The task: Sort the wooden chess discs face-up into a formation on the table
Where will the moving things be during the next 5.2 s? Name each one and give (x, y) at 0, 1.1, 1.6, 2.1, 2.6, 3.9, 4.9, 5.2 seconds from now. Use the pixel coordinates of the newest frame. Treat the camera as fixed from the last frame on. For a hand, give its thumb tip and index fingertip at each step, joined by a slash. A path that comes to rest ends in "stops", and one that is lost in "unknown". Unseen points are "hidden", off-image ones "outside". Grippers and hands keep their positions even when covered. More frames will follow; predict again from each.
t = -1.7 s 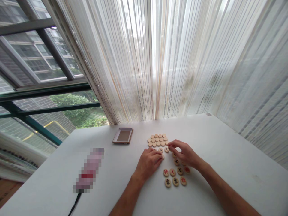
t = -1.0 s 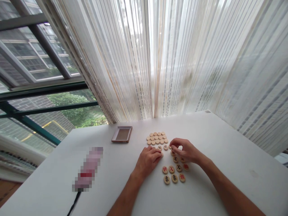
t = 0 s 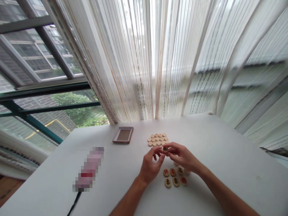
wooden chess disc with black character: (165, 148) (164, 151) (165, 151) (164, 151) (172, 144) (171, 147) (169, 155) (169, 156)
right hand: (167, 153)/(163, 146) (166, 154)/(162, 149) (165, 152)/(165, 151) (165, 152)/(164, 150) (172, 146)/(168, 141) (171, 148)/(169, 146) (168, 155)/(167, 155) (169, 155)/(168, 156)

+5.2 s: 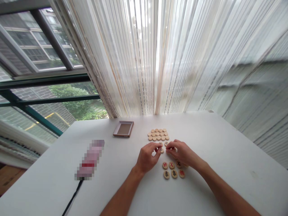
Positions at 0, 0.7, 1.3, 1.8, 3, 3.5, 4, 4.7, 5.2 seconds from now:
wooden chess disc with black character: (149, 134) (149, 134) (149, 134) (149, 134) hidden (149, 135) (157, 140) (164, 146) (163, 144)
left hand: (160, 149)/(163, 147) (161, 150)/(164, 147) (161, 150)/(163, 148) (160, 149)/(164, 147) (145, 138)/(146, 135) (150, 136)/(150, 134) (155, 139)/(157, 138) (162, 146)/(162, 144) (162, 146)/(162, 142)
right hand: (168, 150)/(167, 151) (169, 148)/(167, 149) (169, 146)/(166, 144) (168, 147)/(165, 145) (172, 140)/(169, 137) (169, 148)/(166, 145) (169, 144)/(164, 140) (165, 149)/(161, 142) (167, 148)/(160, 141)

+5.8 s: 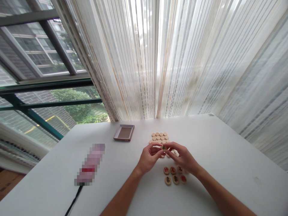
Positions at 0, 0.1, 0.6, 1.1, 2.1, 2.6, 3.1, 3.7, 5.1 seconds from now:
wooden chess disc with black character: (164, 148) (164, 147) (164, 148) (172, 140) (163, 149) (164, 148) (164, 148) (165, 152) (162, 151)
left hand: (164, 151)/(162, 146) (164, 151)/(162, 146) (165, 151)/(164, 146) (151, 140)/(152, 139) (163, 150)/(164, 148) (164, 152)/(163, 146) (165, 152)/(164, 146) (166, 156)/(168, 150) (163, 151)/(162, 150)
right hand: (167, 152)/(163, 145) (167, 151)/(163, 145) (166, 151)/(163, 146) (174, 142)/(172, 137) (166, 154)/(161, 149) (167, 152)/(162, 146) (167, 151)/(163, 147) (166, 151)/(166, 152) (165, 156)/(162, 153)

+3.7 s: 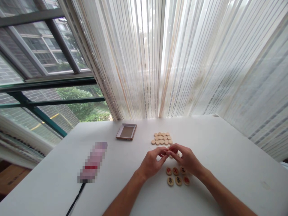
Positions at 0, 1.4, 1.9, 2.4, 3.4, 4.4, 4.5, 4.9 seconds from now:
left hand: (168, 156)/(171, 150) (166, 151)/(164, 150) (165, 151)/(165, 148) (167, 152)/(165, 147) (167, 153)/(166, 147) (170, 159)/(170, 153) stops

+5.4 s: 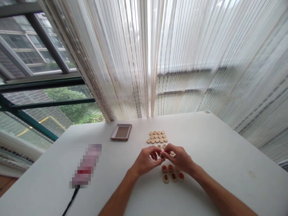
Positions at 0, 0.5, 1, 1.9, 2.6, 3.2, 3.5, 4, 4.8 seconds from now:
wooden chess disc with black character: (161, 154) (157, 162) (161, 160) stops
wooden chess disc with red character: (148, 141) (148, 141) (148, 141) (149, 141) (155, 144) (160, 147) (160, 149) (161, 149) (151, 140)
left hand: (164, 159)/(163, 153) (158, 167)/(158, 161) (161, 162)/(160, 160) (153, 148)/(156, 147) (146, 143)/(147, 142) (162, 150)/(161, 149) (160, 148)/(160, 148) (160, 149)/(161, 146) (150, 140)/(150, 138)
right hand: (163, 152)/(165, 154) (172, 141)/(171, 144) (172, 141)/(171, 145) (170, 143)/(166, 141) (170, 143)/(167, 142) (163, 152)/(161, 150) (163, 153)/(160, 150) (164, 153)/(161, 149) (169, 145)/(165, 143)

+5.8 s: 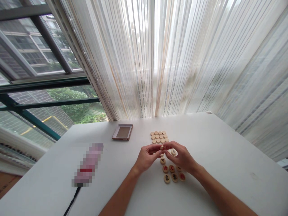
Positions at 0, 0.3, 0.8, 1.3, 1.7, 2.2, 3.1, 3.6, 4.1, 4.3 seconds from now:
left hand: (164, 152)/(164, 146) (163, 150)/(164, 144) (162, 150)/(162, 144) (163, 152)/(163, 145) (165, 155)/(166, 148) (164, 153)/(164, 146) (161, 149)/(162, 147) (164, 153)/(163, 146) (166, 158)/(167, 150) (166, 158)/(166, 150)

